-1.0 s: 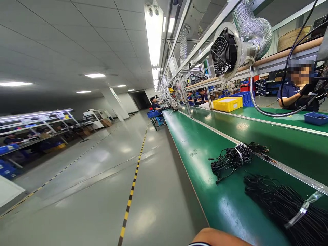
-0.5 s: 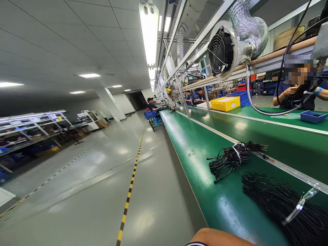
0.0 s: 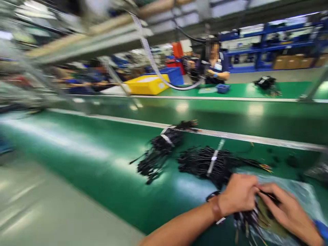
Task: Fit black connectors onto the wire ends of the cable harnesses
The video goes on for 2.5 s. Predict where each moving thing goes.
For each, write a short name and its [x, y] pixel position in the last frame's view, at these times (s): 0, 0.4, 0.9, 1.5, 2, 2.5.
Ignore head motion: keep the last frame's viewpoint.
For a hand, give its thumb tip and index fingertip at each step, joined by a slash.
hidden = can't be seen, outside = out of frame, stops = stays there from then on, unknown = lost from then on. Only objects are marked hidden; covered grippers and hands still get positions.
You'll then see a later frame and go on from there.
tied bundle of black cable harnesses: [218, 167] [210, 164] [210, 164] [210, 164] [210, 161] [211, 157]
small black connector: [266, 195] [265, 187] [265, 189] [264, 188] hidden hidden
left hand: [256, 194]/[256, 195] [254, 182]/[255, 188] [252, 183]/[253, 189] [252, 183]/[253, 189] [257, 184]/[253, 189] [261, 197]/[248, 202]
right hand: [263, 197]/[259, 195] [262, 189]/[260, 188] [260, 190]/[258, 190] [259, 190]/[256, 188] [285, 169]/[278, 166] [279, 172]/[275, 175]

